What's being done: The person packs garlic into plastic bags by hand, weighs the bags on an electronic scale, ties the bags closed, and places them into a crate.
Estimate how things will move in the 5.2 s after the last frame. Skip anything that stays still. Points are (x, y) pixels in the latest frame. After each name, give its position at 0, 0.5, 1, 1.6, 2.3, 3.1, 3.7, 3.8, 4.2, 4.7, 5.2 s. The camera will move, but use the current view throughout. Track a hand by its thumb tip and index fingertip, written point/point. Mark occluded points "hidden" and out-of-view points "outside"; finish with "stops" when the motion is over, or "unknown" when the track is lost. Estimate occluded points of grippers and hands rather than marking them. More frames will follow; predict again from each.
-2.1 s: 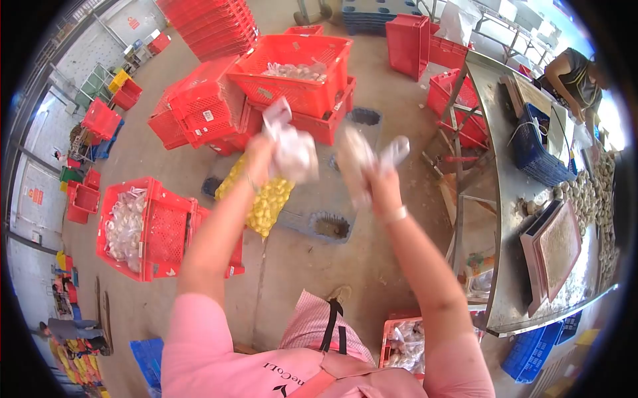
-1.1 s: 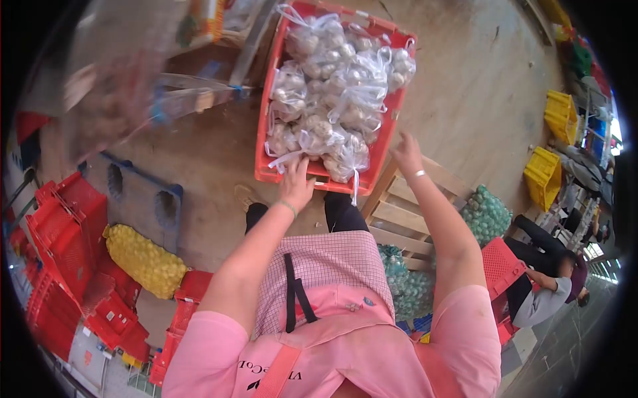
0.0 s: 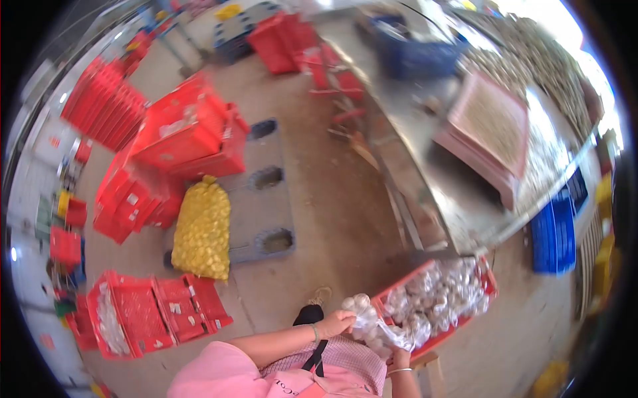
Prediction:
clear bag of garlic: (359, 312) (120, 123) hidden hidden hidden hidden hidden hidden hidden hidden hidden
clear bag of garlic: (383, 338) (148, 131) hidden hidden hidden hidden hidden hidden hidden hidden hidden
clear bag of garlic: hidden hidden hidden (446, 300) (436, 306) (136, 153) hidden hidden hidden hidden hidden
clear bag of garlic: (458, 303) (458, 303) (458, 303) (458, 303) (451, 311) (156, 129) hidden hidden hidden hidden hidden
left hand: (356, 318)/(353, 327) (106, 120)/(111, 119) (295, 302)/(294, 302) (436, 317)/(445, 304) (431, 320)/(430, 312) (124, 164)/(123, 166) (324, 328)/(323, 324) (350, 341)/(349, 337) (421, 303)/(430, 289) (423, 286)/(427, 276) (418, 300)/(415, 294)
right hand: (390, 345)/(394, 342) (154, 134)/(164, 125) (383, 357)/(385, 358) (458, 325)/(469, 318) (452, 320)/(454, 319) (149, 156)/(162, 138) (429, 367)/(427, 370) (451, 378)/(448, 379) (416, 346)/(424, 346) (413, 343)/(409, 347) (421, 349)/(416, 352)

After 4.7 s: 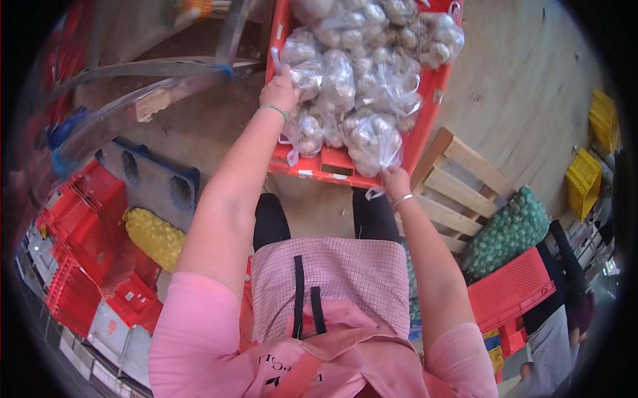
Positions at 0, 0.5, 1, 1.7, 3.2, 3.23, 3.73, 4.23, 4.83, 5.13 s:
clear bag of garlic: (302, 68) (293, 94) (128, 303) hidden hidden hidden hidden hidden hidden hidden
clear bag of garlic: (373, 142) (361, 177) (105, 309) hidden hidden hidden hidden hidden hidden hidden
clear bag of garlic: hidden hidden hidden hidden (275, 223) (266, 236) (116, 314) hidden hidden hidden
clear bag of garlic: (391, 88) (391, 88) hidden hidden (337, 174) (328, 190) (114, 322) hidden hidden hidden
left hand: (301, 89)/(289, 69) (291, 131)/(281, 124) (124, 316)/(124, 310) (207, 265)/(210, 264) (272, 227)/(272, 211) (262, 240)/(263, 224) (113, 316)/(112, 312) (128, 286)/(133, 284) (128, 252)/(131, 253) (363, 328)/(360, 318)
right hand: (381, 169)/(382, 175) (378, 204)/(373, 214) (105, 314)/(112, 321) (277, 227)/(281, 218) (358, 199)/(362, 209) (348, 214)/(354, 223) (112, 321)/(120, 322) (122, 297)/(122, 290) (442, 344)/(441, 341) (470, 339)/(475, 340)

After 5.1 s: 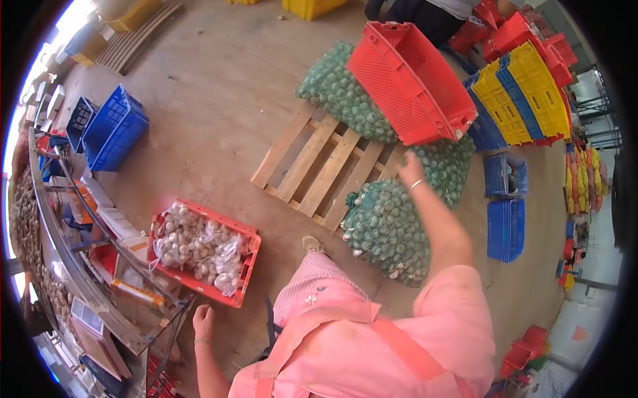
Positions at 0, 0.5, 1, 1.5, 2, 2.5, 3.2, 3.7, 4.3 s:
clear bag of garlic: hidden hidden hidden hidden hidden hidden (144, 213) (166, 223) (159, 259)
empty red plastic crate: (411, 84) (404, 89) (385, 121) (319, 168) (240, 135) (173, 102) (135, 149) (135, 187) (135, 187)
left hand: (210, 309)/(210, 308) (249, 314)/(247, 316) (247, 330)/(248, 329) (219, 323)/(221, 322) (188, 318)/(190, 316) (87, 291)/(76, 292) (108, 312)/(97, 312) (114, 322)/(107, 325) (114, 320)/(106, 322)
right hand: (399, 165)/(406, 154) (427, 126)/(440, 114) (368, 166)/(368, 158) (351, 190)/(349, 183) (230, 119)/(230, 118) (165, 129)/(168, 121) (135, 151)/(125, 148) (180, 210)/(176, 215) (172, 250)/(167, 255)

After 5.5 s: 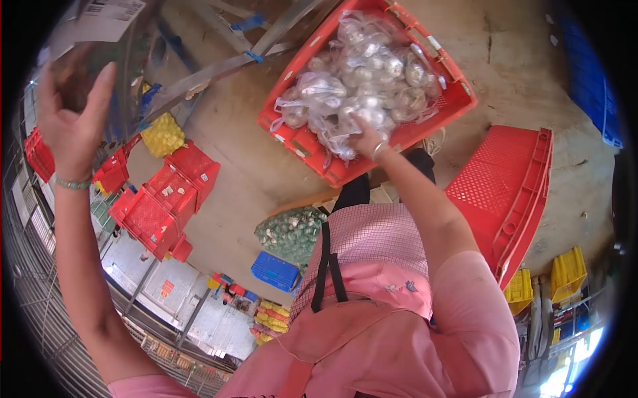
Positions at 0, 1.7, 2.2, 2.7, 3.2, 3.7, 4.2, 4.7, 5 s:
empty red plastic crate: (501, 197) (422, 374) outside (283, 284) (341, 139) (345, 136) (338, 121) (328, 119) (324, 115)
left hand: (107, 71)/(84, 48) (253, 290)/(189, 269) (230, 229)/(263, 197) (263, 260)/(260, 250) (284, 227)/(280, 214) (270, 203)/(272, 195) (267, 207)/(271, 199) (261, 208)/(266, 200) (256, 205)/(266, 198)
right hand: (346, 145)/(350, 117) outside/(477, 393) outside outside (442, 229)/(477, 210) (418, 201)/(443, 184) (419, 191)/(445, 170) (419, 194)/(453, 173) (427, 187)/(452, 164)

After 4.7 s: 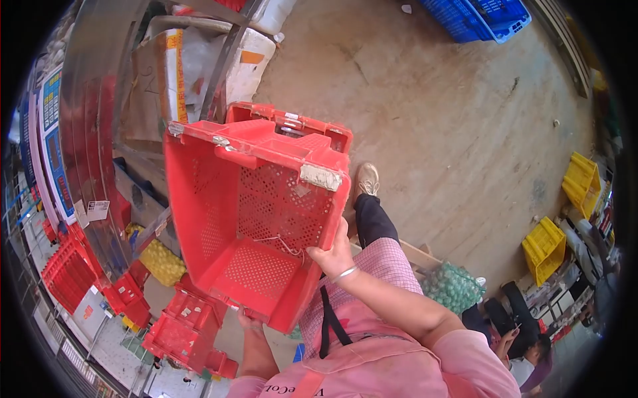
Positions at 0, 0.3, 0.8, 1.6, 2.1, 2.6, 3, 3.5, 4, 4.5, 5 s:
empty red plastic crate: (255, 219) (251, 216) (260, 211) (218, 260) (195, 232) stops
left hand: (242, 303)/(247, 296) (238, 302)/(246, 295) (248, 290)/(248, 295) (296, 228)/(291, 226) (278, 152)/(282, 159) (94, 93)/(116, 91) unknown
right hand: (313, 246)/(333, 214) (315, 238)/(333, 207) (320, 227)/(335, 203) (504, 214)/(509, 227) outside unknown

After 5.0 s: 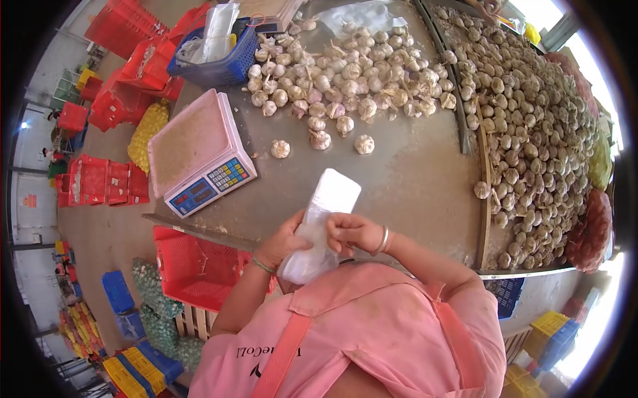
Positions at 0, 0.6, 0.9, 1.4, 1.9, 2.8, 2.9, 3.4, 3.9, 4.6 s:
bundle of empty plastic bags: (319, 227) (269, 229) (267, 215) (276, 210) (398, 196) (377, 212) (370, 218) (360, 228) (352, 220) (492, 167)
garlic bulb: hidden hidden (339, 70) (366, 97) (530, 289) hidden hidden hidden hidden hidden
left hand: (311, 245)/(320, 211) (260, 251)/(272, 229) (262, 237)/(267, 218) (269, 235)/(271, 214) (396, 182)/(400, 183) (371, 218)/(374, 206) (365, 221)/(369, 211) (366, 232)/(357, 217) (357, 221)/(354, 205) (398, 213)/(405, 223)
right hand: (331, 237)/(335, 238) (373, 164)/(367, 162) (339, 78)/(340, 78) (360, 104)/(368, 94) (524, 304)/(521, 290) (371, 241)/(391, 205) (367, 243)/(379, 210) (369, 239)/(362, 227) (364, 238)/(369, 225) (481, 228)/(478, 220)

